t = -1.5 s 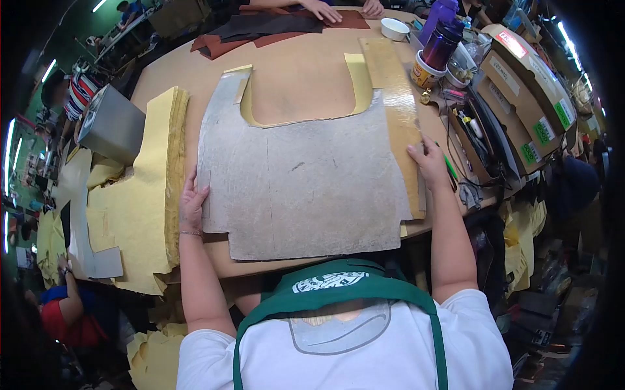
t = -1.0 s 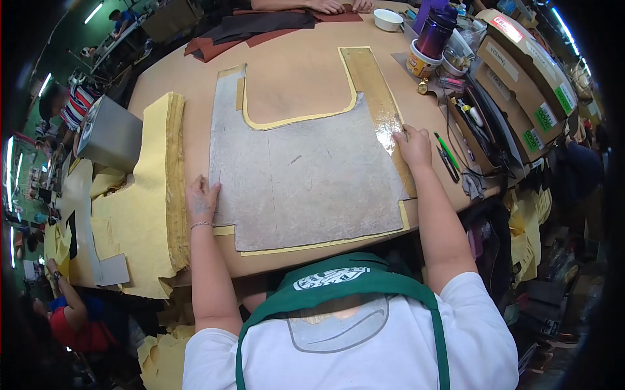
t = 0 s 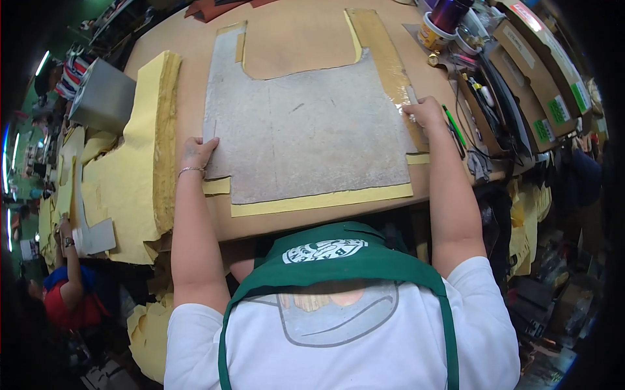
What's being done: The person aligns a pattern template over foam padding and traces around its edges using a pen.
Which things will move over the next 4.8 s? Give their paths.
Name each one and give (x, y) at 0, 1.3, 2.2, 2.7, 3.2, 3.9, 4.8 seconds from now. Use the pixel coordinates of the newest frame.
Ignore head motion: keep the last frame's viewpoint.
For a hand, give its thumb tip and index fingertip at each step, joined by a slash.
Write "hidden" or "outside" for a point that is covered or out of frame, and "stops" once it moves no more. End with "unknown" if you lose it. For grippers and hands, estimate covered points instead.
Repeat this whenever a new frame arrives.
grey U-shaped pattern template: (311, 127) (310, 119) (310, 121) (305, 117) (302, 121) (297, 122) (305, 121)
left hand: (219, 140)/(207, 146) (214, 131)/(206, 124) (221, 139)/(205, 122) (226, 141)/(205, 123) (225, 146)/(200, 128) (217, 190)/(202, 169) (206, 136)/(198, 132)

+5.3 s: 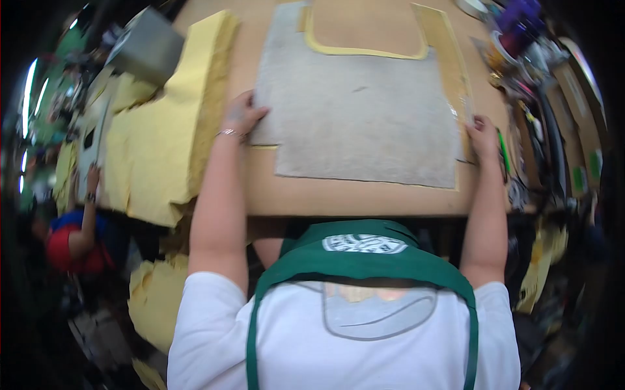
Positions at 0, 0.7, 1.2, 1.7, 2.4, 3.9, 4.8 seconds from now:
left hand: (270, 109)/(262, 94) (272, 111)/(263, 99) (271, 112)/(262, 97) (270, 112)/(263, 95) (264, 113)/(262, 90) (271, 111)/(254, 90) (290, 118)/(278, 98)

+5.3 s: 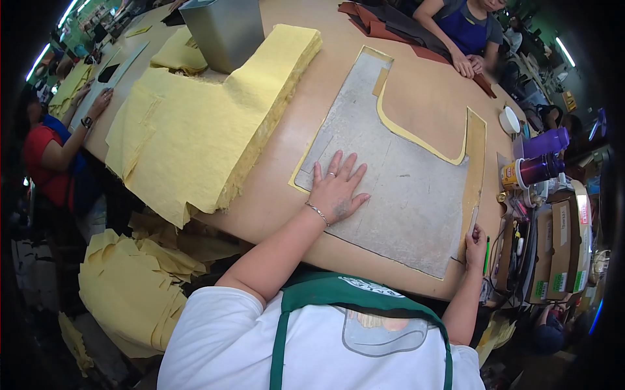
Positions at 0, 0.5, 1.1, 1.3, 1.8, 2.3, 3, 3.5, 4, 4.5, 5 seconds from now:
left hand: (364, 197)/(362, 167) (365, 178)/(359, 157) (375, 47)/(375, 47) (383, 53)/(383, 51) (383, 51)/(383, 50) (387, 53)/(388, 50) (369, 48)/(369, 45) (367, 47)/(366, 46) (373, 103)/(374, 101) (370, 167)/(363, 142) (374, 172)/(364, 143)
right hand: (466, 234)/(472, 225) (446, 206)/(459, 193) (349, 163)/(354, 142) stops

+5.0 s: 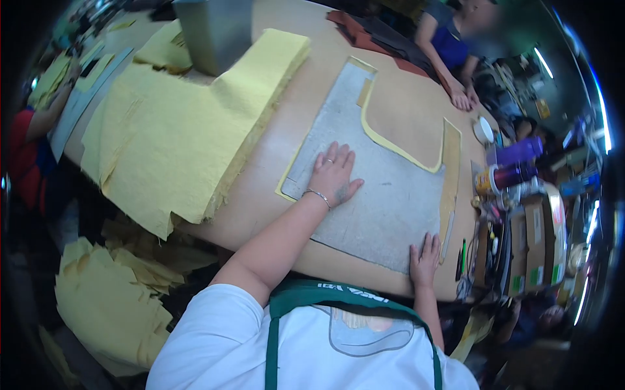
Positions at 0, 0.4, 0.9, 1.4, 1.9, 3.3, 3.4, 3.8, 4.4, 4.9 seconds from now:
left hand: (359, 180)/(349, 153) (351, 166)/(347, 145) (310, 136)/(302, 126) (316, 138)/(310, 126) (319, 140)/(312, 128) (317, 140)/(312, 128) (317, 141)/(312, 128) (316, 139)/(311, 127) (351, 200)/(349, 176) (346, 199)/(343, 176)
right hand: (412, 248)/(428, 234) (442, 233)/(454, 230) stops

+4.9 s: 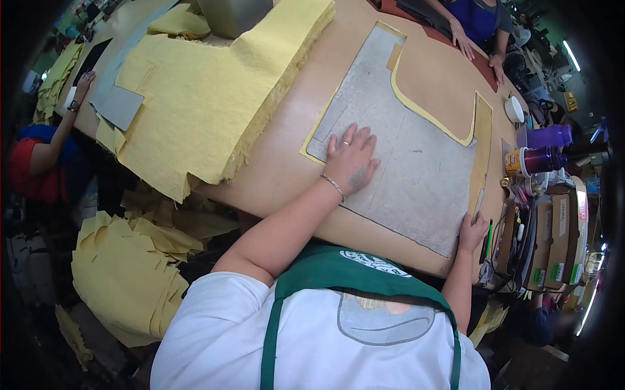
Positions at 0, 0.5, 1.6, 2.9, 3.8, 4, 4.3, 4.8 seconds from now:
green pen: (489, 239) (489, 239) (498, 210) (353, 157) (360, 154) (361, 155) (361, 154) (382, 153)
left hand: (375, 162)/(373, 138) (338, 144)/(341, 127) (316, 144)/(319, 105) (309, 145)/(315, 110) unknown
right hand: (468, 214)/(480, 212) (471, 230)/(479, 229) (497, 206)/(495, 203) (330, 159)/(338, 159) (339, 159)/(346, 159) (340, 159)/(347, 158) (339, 159)/(346, 158) (369, 149)/(368, 150)

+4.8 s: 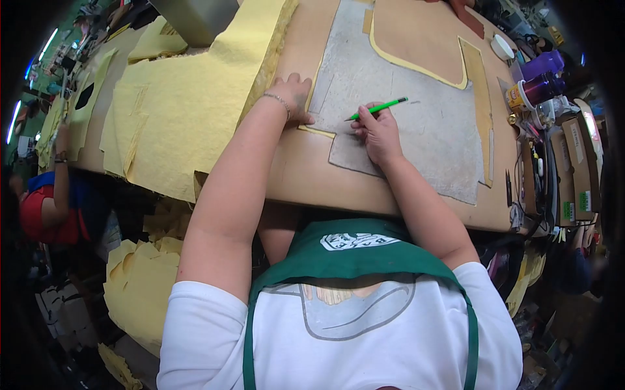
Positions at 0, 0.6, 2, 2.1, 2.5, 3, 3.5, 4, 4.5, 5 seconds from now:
green pen: (377, 108) (426, 73) (339, 23) (334, 25) (304, 87) (324, 43) (394, 40) (404, 50) (404, 34) outside
left hand: (307, 120)/(305, 85) (376, 94)/(373, 74) (381, 96)/(365, 66) (381, 94)/(363, 66) (382, 95)/(366, 64) (380, 94)/(365, 68) (386, 99)/(370, 68) (367, 34)/(365, 28) (368, 10)/(364, 5) (367, 8)/(363, 2)
right hand: (363, 107)/(363, 109) (414, 70)/(415, 72) (327, 32)/(333, 31) (320, 36)/(325, 34) (300, 103)/(305, 97) (318, 54)/(322, 51) (381, 36)/(385, 40) (393, 43)/(396, 48) (395, 30)/(395, 34) outside

